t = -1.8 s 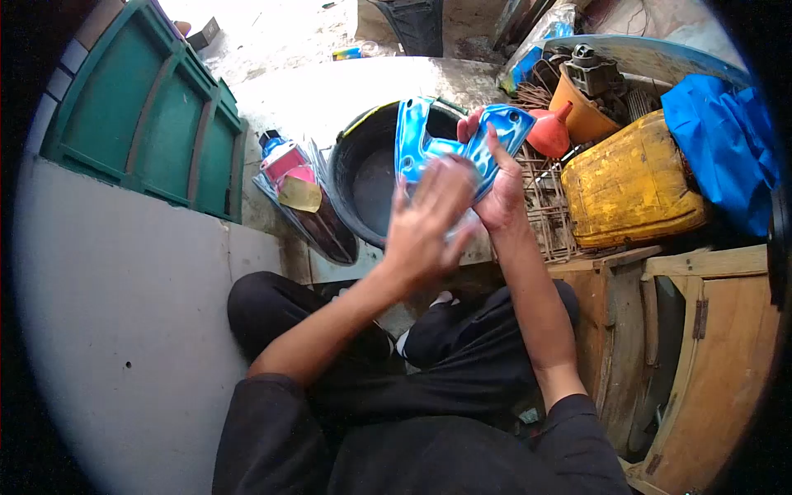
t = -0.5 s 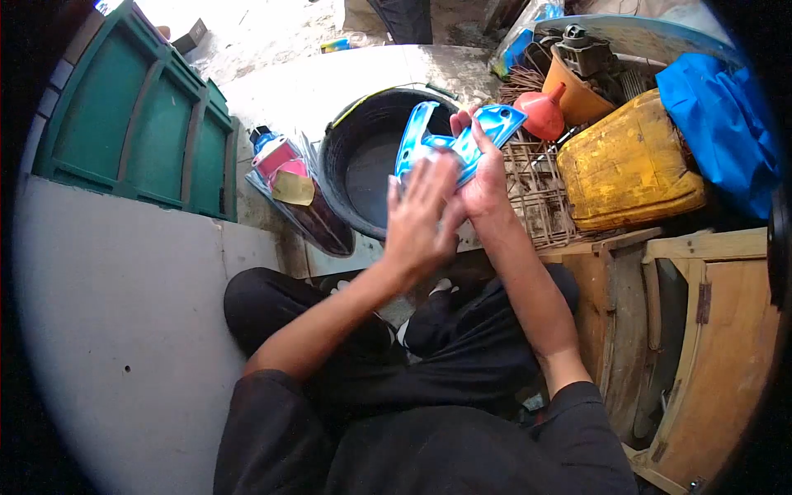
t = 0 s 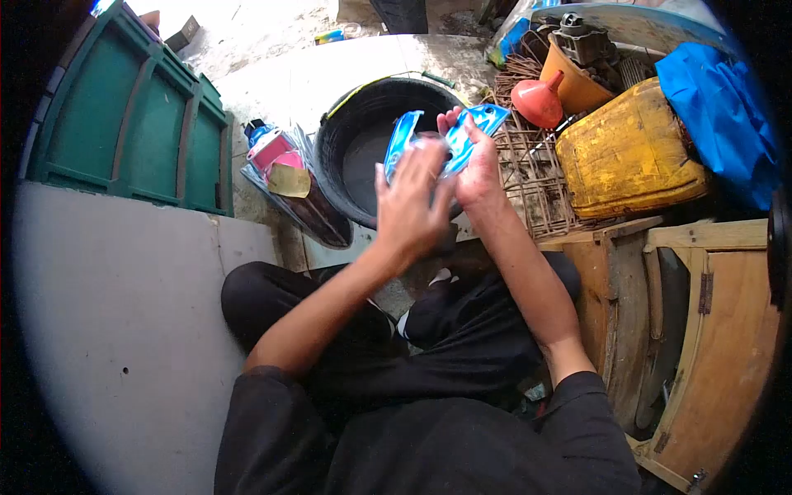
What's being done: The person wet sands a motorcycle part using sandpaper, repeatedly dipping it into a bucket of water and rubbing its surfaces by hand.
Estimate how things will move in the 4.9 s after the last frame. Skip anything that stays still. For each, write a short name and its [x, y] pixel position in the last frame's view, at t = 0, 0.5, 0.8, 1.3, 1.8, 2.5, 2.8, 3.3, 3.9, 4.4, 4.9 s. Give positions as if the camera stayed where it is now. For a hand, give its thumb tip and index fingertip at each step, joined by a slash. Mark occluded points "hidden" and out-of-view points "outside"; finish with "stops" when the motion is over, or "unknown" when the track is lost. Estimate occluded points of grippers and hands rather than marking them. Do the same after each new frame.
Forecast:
blue plastic motorcycle cover: [450, 148] [446, 143] [449, 142] [449, 142] [447, 144] [445, 138] [463, 114] [411, 121] [434, 133] [444, 135] [444, 140]
folded piece of sandpaper: [426, 146] [402, 132] [408, 134] [400, 123] [399, 122] [390, 109] [432, 142] hidden hidden [415, 130] [424, 144]
left hand: [449, 180]/[437, 148] [432, 156]/[417, 135] [431, 158]/[418, 131] [411, 139]/[414, 123] [411, 141]/[408, 114] [390, 111]/[395, 105] [441, 173]/[432, 139] [381, 148]/[429, 141] [386, 135]/[402, 128] [437, 164]/[415, 128] [443, 181]/[429, 142]
right hand: [469, 115]/[459, 110] [485, 111]/[469, 105] [499, 109]/[482, 101] [501, 111]/[485, 103] [501, 113]/[485, 104] [503, 104]/[477, 88] [450, 106]/[447, 90] [388, 190]/[366, 136] [421, 141]/[403, 108] [461, 106]/[436, 91] [457, 111]/[434, 103]

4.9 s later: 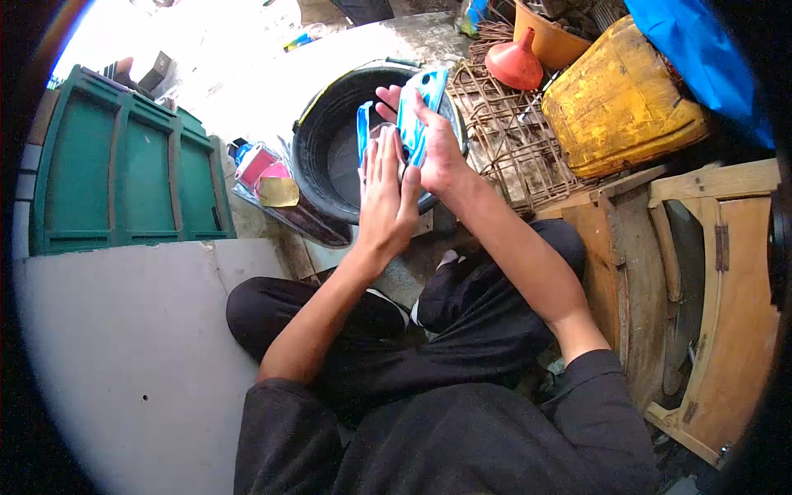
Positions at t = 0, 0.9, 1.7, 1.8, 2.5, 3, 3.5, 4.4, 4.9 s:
blue plastic motorcycle cover: [408, 124] [413, 125] [415, 116] [413, 120] [404, 122] [405, 123] [406, 121] [424, 115] [427, 126]
folded piece of sandpaper: [385, 134] [392, 130] [387, 124] [382, 121] [400, 144] [375, 134] [379, 135] [400, 146] [381, 143]
left hand: [410, 167]/[391, 129] [383, 147]/[397, 127] [416, 166]/[404, 125] [413, 159]/[394, 118] [420, 183]/[424, 145] [396, 161]/[394, 128] [391, 160]/[393, 128] [416, 179]/[413, 141] [405, 178]/[400, 139]
right hand: [415, 91]/[392, 89] [425, 80]/[402, 76] [471, 69]/[414, 67] [468, 69]/[413, 71] [457, 73]/[418, 84] [458, 76]/[403, 70] [465, 71]/[411, 61] [497, 76]/[452, 79] [502, 93]/[460, 95]

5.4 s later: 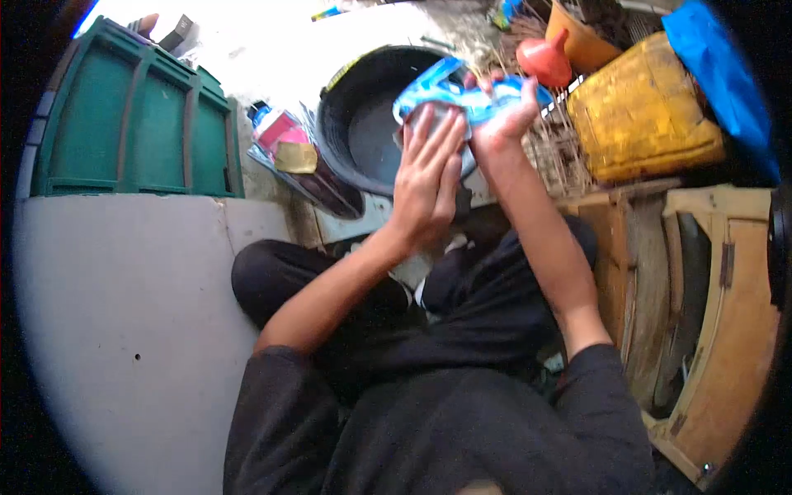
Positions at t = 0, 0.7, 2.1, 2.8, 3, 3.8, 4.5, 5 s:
blue plastic motorcycle cover: [463, 101] [449, 110] [448, 102] [452, 109] [438, 117] [424, 132] [447, 92] [428, 73]
folded piece of sandpaper: [434, 120] [397, 101] [393, 88] [393, 85] [378, 71] [357, 56] [400, 97] [378, 77]
left hand: [453, 157]/[459, 122] [403, 112]/[404, 85] [407, 110]/[420, 86] [416, 118]/[425, 83] [393, 96]/[403, 66] [373, 73]/[376, 49] [424, 128]/[421, 93] [378, 107]/[400, 69]
right hand: [535, 82]/[495, 77] [524, 84]/[487, 86] [539, 63]/[497, 63] [542, 49]/[494, 54] [526, 44]/[476, 58] [504, 41]/[451, 68] [536, 53]/[479, 43] [556, 45]/[467, 28]

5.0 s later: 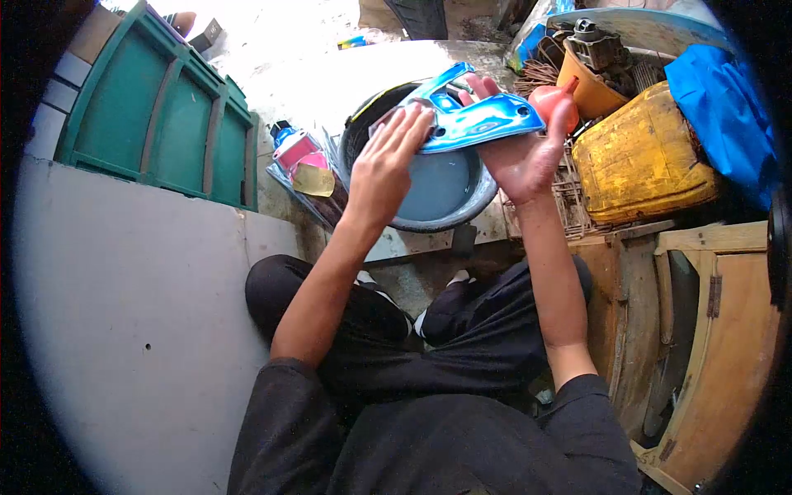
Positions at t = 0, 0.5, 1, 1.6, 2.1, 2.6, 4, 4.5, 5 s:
blue plastic motorcycle cover: [453, 119] [471, 131] [492, 143] [484, 146] [480, 140] [482, 150] [484, 158] [485, 163] [500, 157]
folded piece of sandpaper: [408, 118] [426, 118] [457, 142] [459, 145] [465, 166] [429, 127] [489, 190] [464, 149] [497, 195]
left hand: [405, 145]/[428, 112] [433, 157]/[456, 135] [482, 200]/[473, 141] [484, 196]/[465, 140] [497, 228]/[470, 161] [465, 168]/[440, 118] [490, 221]/[503, 185] [469, 186]/[468, 148] [493, 246]/[503, 186]
right hand: [566, 100]/[490, 80] [494, 95]/[455, 115] [509, 97]/[457, 93] [504, 104]/[467, 96] [507, 102]/[467, 92] [515, 106]/[457, 100] [497, 122]/[479, 126] [509, 121]/[486, 128] [536, 120]/[505, 125]

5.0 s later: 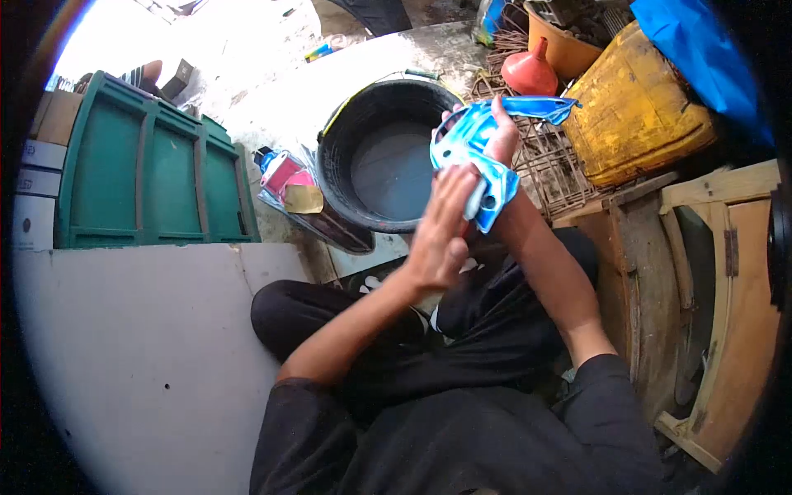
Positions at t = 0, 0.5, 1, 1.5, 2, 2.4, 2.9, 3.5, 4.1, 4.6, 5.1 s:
blue plastic motorcycle cover: [470, 141] [467, 140] [455, 139] [447, 137] [435, 139] [447, 130] [478, 102] [496, 95] [488, 104] [476, 111] [456, 137]
folded piece of sandpaper: [463, 186] [464, 189] [420, 141] [443, 174] [412, 164] [443, 189] [431, 163] [438, 163] [432, 160] [425, 159] [412, 154]
left hand: [467, 241]/[470, 174] [464, 246]/[468, 177] [438, 184]/[427, 136] [461, 215]/[439, 159] [440, 185]/[420, 148] [432, 208]/[431, 161] [405, 187]/[429, 157] [410, 191]/[434, 158] [401, 179]/[429, 159] [395, 168]/[426, 155] [397, 155]/[424, 147]
right hand: [500, 94]/[469, 106] [490, 95]/[459, 109] [464, 91]/[427, 93] [453, 95]/[425, 95] [435, 105]/[420, 100] [456, 88]/[446, 88] [459, 84]/[483, 78] [474, 82]/[502, 83] [463, 89]/[489, 82] [453, 92]/[472, 86] [439, 115]/[434, 118]

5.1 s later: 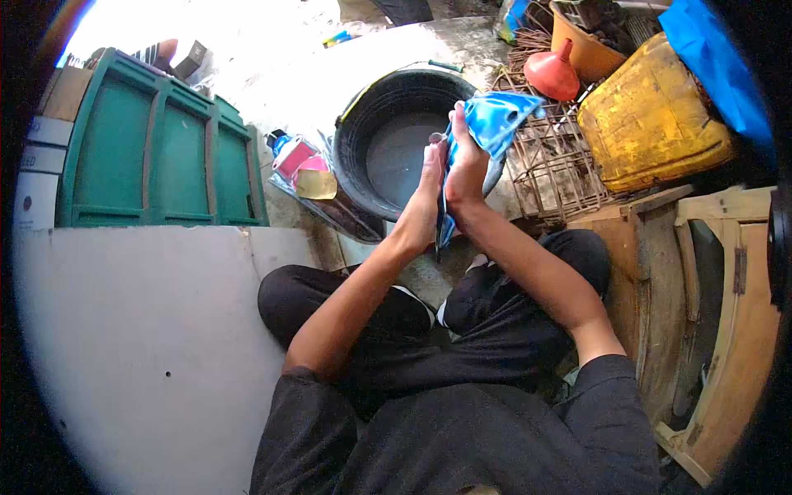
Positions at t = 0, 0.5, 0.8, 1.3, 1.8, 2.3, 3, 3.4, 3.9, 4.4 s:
blue plastic motorcycle cover: [483, 131] [469, 127] [467, 128] [461, 138] [459, 140] [468, 129] [464, 137] [468, 133] [467, 140] [463, 137]
folded piece of sandpaper: [438, 145] [467, 154] [472, 154] [486, 184] [427, 132] [466, 156] [412, 126] [484, 171] [426, 124] [489, 184]
left hand: [425, 145]/[448, 139] [471, 190]/[462, 144] [486, 204]/[461, 141] [513, 244]/[481, 162] [455, 169]/[429, 123] [481, 200]/[457, 143] [463, 172]/[436, 127] [502, 247]/[482, 167] [458, 159]/[442, 116] [498, 235]/[487, 167]
right hand: [467, 108]/[461, 111] [476, 94]/[455, 100] [480, 90]/[449, 100] [469, 98]/[436, 107] [463, 100]/[431, 112] [472, 97]/[440, 105] [474, 93]/[442, 105] [473, 95]/[448, 100] [475, 95]/[434, 105] [469, 96]/[442, 105]

